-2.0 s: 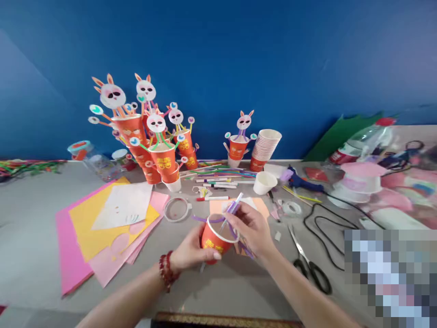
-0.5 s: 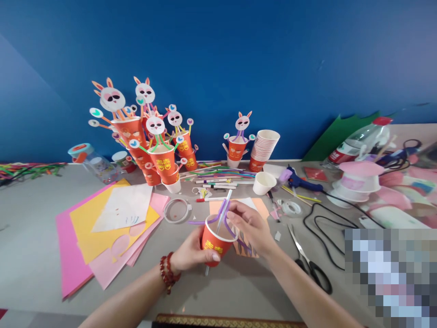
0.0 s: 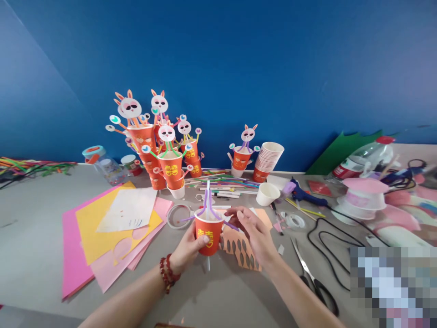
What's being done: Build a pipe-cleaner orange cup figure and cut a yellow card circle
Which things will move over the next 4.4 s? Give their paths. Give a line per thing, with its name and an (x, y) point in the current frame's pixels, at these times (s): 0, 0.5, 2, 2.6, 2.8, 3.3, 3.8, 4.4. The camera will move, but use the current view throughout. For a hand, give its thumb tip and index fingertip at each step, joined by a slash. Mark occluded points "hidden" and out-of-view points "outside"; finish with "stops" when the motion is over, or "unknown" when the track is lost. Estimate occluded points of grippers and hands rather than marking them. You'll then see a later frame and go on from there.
orange paper cup with purple straw arms and white stem: (208, 232) (203, 228) (204, 221) (205, 222) (206, 225) (214, 238) (225, 250) (221, 260)
left hand: (210, 237)/(214, 222) (202, 226)/(210, 220) (199, 218)/(212, 218) (202, 220)/(212, 219) (205, 230)/(207, 211) (210, 243)/(213, 220) (213, 256)/(225, 227) (223, 213)/(222, 215)
right hand: (238, 212)/(228, 214) (236, 226)/(231, 212) (206, 249)/(211, 259) (204, 251)/(214, 260) (212, 258)/(222, 255) (240, 211)/(234, 211) (230, 212)/(232, 215) (223, 220)/(229, 221)

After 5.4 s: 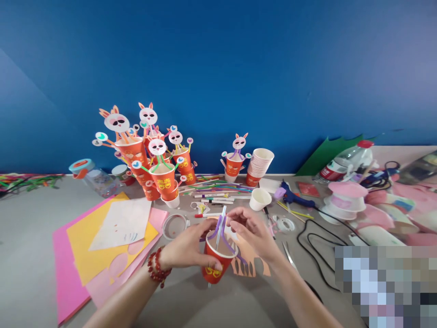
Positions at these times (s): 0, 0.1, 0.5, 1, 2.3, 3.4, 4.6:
orange paper cup with purple straw arms and white stem: (217, 258) (216, 255) (215, 252) (214, 250) (218, 254) (216, 257) (216, 247)
left hand: (221, 269)/(226, 221) (219, 267)/(223, 220) (217, 258)/(218, 212) (217, 257)/(216, 214) (223, 268)/(222, 213) (212, 267)/(213, 211) (226, 257)/(222, 242)
right hand: (232, 221)/(230, 219) (236, 226)/(236, 228) (234, 245)/(241, 253) (236, 244)/(243, 252) (226, 228)/(222, 224) (241, 252)/(231, 244) (234, 250)/(226, 245)

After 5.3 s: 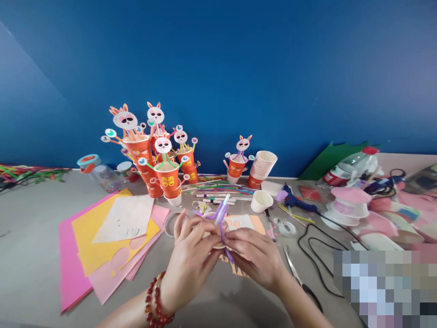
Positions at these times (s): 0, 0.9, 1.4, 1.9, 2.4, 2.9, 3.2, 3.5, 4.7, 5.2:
orange paper cup with purple straw arms and white stem: (220, 239) (220, 239) (221, 240) (224, 243) (223, 239) (223, 239) (214, 243) (214, 251) (219, 243) (219, 246)
left hand: (220, 243)/(227, 245) (220, 245)/(227, 250) (219, 245)/(227, 252) (220, 252)/(230, 264) (217, 247)/(229, 251) (221, 251)/(230, 254) (212, 255)/(202, 216) (206, 257)/(208, 207) (203, 248)/(199, 216) (208, 247)/(215, 235)
right hand: (231, 251)/(225, 247) (230, 252)/(229, 250) (227, 253)/(224, 249) (231, 258)/(231, 260) (231, 251)/(226, 247) (232, 255)/(228, 250) (238, 255)/(233, 249) (239, 258)/(235, 248) (239, 238)/(230, 237) (235, 240)/(229, 235)

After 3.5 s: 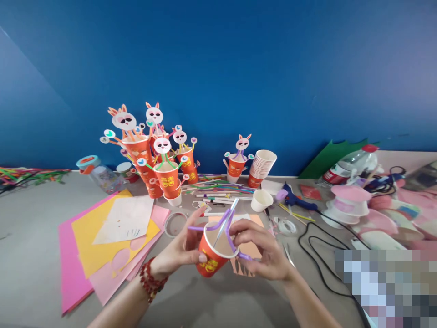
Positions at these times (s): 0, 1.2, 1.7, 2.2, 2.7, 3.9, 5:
orange paper cup with purple straw arms and white stem: (214, 251) (219, 243) (219, 246) (221, 250) (223, 250) (222, 240) (221, 241)
left hand: (206, 257)/(207, 207) (203, 248)/(198, 217) (208, 247)/(215, 235) (212, 251)/(219, 249) (213, 251)/(220, 251) (214, 245)/(219, 239) (215, 243)/(218, 244)
right hand: (239, 258)/(235, 248) (239, 237)/(230, 237) (235, 240)/(228, 235) (226, 246)/(220, 247) (225, 246)/(220, 250) (225, 247)/(219, 250) (227, 246)/(223, 255)

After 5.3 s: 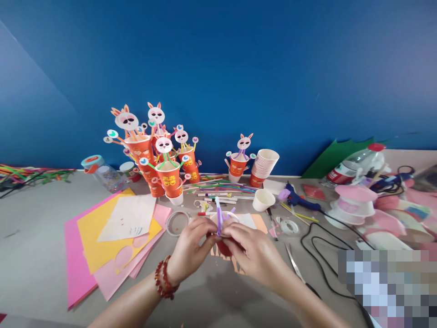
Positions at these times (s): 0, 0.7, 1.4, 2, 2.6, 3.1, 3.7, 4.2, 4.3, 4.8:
orange paper cup with purple straw arms and white stem: (223, 237) (215, 239) (211, 247) (211, 249) (212, 247) (212, 245) (214, 241) (215, 244) stops
left hand: (217, 235)/(219, 238) (208, 240)/(210, 211) (203, 243)/(211, 217) (203, 244)/(213, 220) (206, 248)/(212, 219) (204, 243)/(209, 220) (209, 244)/(209, 214) (211, 246)/(214, 223) (214, 250)/(216, 224) (216, 248)/(215, 222)
right hand: (228, 240)/(222, 246) (258, 237)/(252, 227) (239, 242)/(236, 243) (235, 246)/(230, 236) (231, 244)/(228, 236) (231, 241)/(228, 232) (230, 239)/(227, 224) (220, 250)/(218, 224) (219, 251)/(218, 225) (220, 255)/(218, 226)

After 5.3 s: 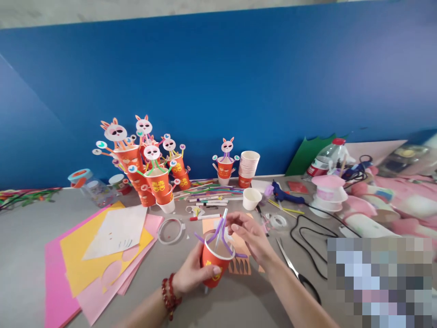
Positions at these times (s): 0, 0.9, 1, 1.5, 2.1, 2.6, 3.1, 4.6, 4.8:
left hand: (220, 271)/(221, 234) (231, 283)/(227, 242) (230, 283)/(226, 241) (223, 275)/(224, 242) (216, 259)/(213, 229) (226, 272)/(223, 237) (225, 275)/(222, 236) (201, 243)/(207, 242) (203, 242)/(207, 242)
right hand: (232, 225)/(226, 219) (227, 228)/(233, 235) (227, 228)/(232, 234) (231, 223)/(227, 226) (228, 221)/(227, 229) (223, 228)/(224, 231) (222, 231)/(222, 233) (217, 242)/(215, 241) (217, 242)/(215, 240)

